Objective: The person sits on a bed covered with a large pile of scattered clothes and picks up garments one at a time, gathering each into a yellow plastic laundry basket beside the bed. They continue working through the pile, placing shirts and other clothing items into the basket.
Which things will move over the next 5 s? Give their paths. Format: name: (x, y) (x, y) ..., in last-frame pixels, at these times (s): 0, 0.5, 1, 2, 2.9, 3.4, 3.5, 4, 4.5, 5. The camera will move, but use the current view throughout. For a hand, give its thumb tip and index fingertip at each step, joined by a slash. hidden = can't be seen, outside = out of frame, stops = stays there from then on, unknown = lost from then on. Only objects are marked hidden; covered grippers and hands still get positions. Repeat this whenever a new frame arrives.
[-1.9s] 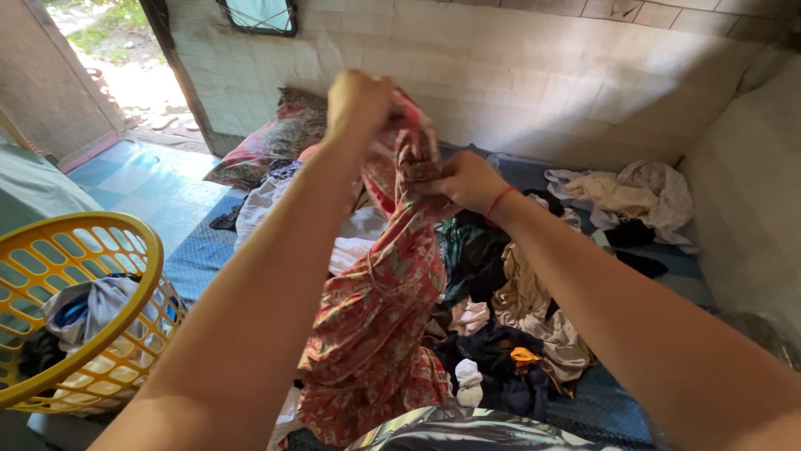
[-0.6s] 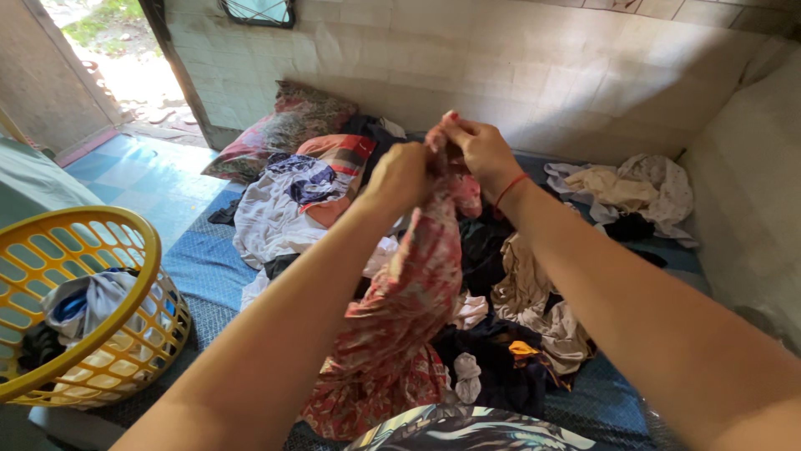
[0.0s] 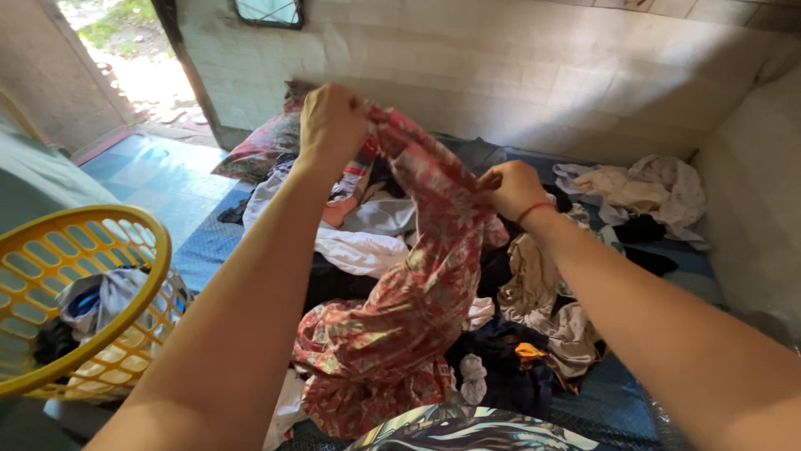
red floral garment: (407, 294) (405, 296) (405, 287) (383, 277) (434, 227) (396, 210) (387, 220) (383, 218) (248, 213) (185, 218)
left hand: (368, 107)/(363, 111) (396, 112)/(396, 109) (367, 103)/(375, 112) (369, 173)/(364, 172) (346, 190)/(369, 202) (336, 173)/(372, 171) (330, 176)/(360, 180) (312, 188)/(349, 194) (141, 220)/(199, 207) (51, 236)/(90, 232)
right hand: (465, 187)/(473, 182) (444, 144)/(435, 150) (469, 148)/(456, 156) (542, 121)/(541, 120) (479, 167)/(481, 150) (428, 157)/(401, 160) (426, 183)/(400, 188) (425, 185)/(389, 189) (240, 197)/(216, 206) (150, 203)/(135, 222)

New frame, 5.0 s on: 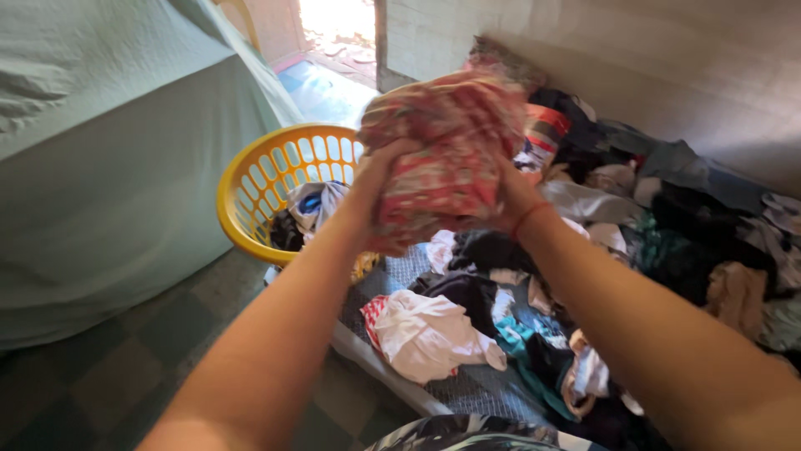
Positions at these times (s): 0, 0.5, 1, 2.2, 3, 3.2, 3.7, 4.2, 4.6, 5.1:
red floral garment: (441, 157) (381, 108) (345, 178) (357, 226) stops
left hand: (407, 149)/(415, 152) (345, 86)/(338, 82) (317, 162)/(323, 156) (593, 285)/(583, 259) (752, 364)/(746, 333) (763, 362)/(757, 334) (794, 347)/(777, 325) outside outside (754, 364)/(734, 306)
right hand: (486, 139)/(443, 151) (418, 90)/(388, 100) (379, 142)/(368, 163) (641, 328)/(634, 325) outside outside outside outside outside (760, 386)/(754, 384)

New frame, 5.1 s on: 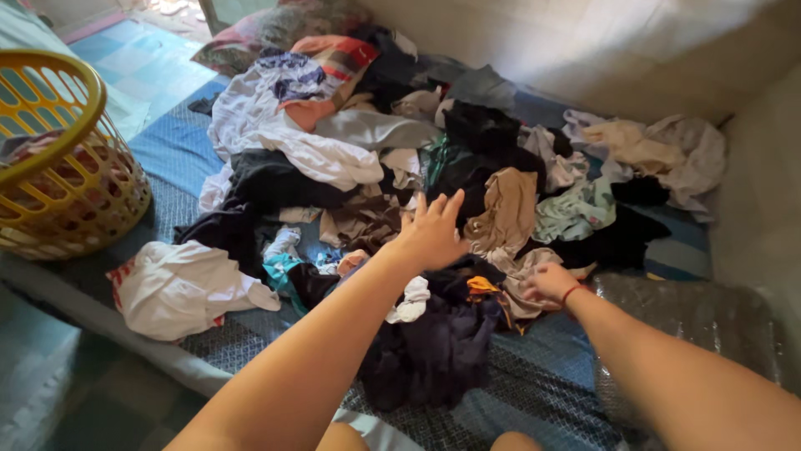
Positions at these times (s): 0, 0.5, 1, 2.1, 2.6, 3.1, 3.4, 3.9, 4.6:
tan garment: (506, 213) (506, 213) (505, 226) (447, 208) (437, 212) (510, 208) (478, 225) (454, 216) (430, 219)
left hand: (468, 248)/(455, 195) (473, 291)/(465, 234) (489, 312)/(485, 262) (448, 170)/(455, 154) (406, 86)/(409, 94) (478, 100)/(466, 96) (456, 63)/(461, 60) (449, 77)/(454, 48) (446, 26)/(466, 11)
right hand: (512, 277)/(512, 277) (507, 301)/(512, 279) (503, 328)/(503, 309) (452, 222)/(442, 176) (461, 219)/(446, 229) (541, 89)/(529, 95) (546, 67)/(531, 61) (547, 20)/(530, 2) (474, 96)/(465, 54)

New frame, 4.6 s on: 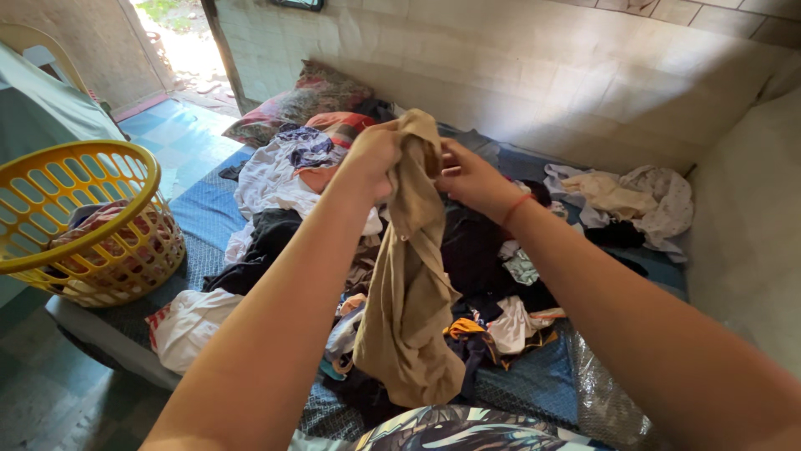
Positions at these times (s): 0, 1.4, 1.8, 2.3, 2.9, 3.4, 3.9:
tan garment: (408, 269) (437, 277) (420, 254) (408, 240) (399, 247) (448, 243) (395, 232)
left hand: (410, 133)/(423, 123) (413, 179)/(427, 171) (423, 205)/(419, 198) (389, 151)/(384, 154) (379, 150)/(369, 137) (408, 215)/(408, 228) (403, 132)/(414, 148)
right hand: (431, 180)/(426, 150) (435, 209)/(440, 201) (451, 153)/(435, 157) (472, 152)/(472, 147) (453, 173)/(435, 168) (468, 155)/(450, 158) (427, 223)/(425, 209)

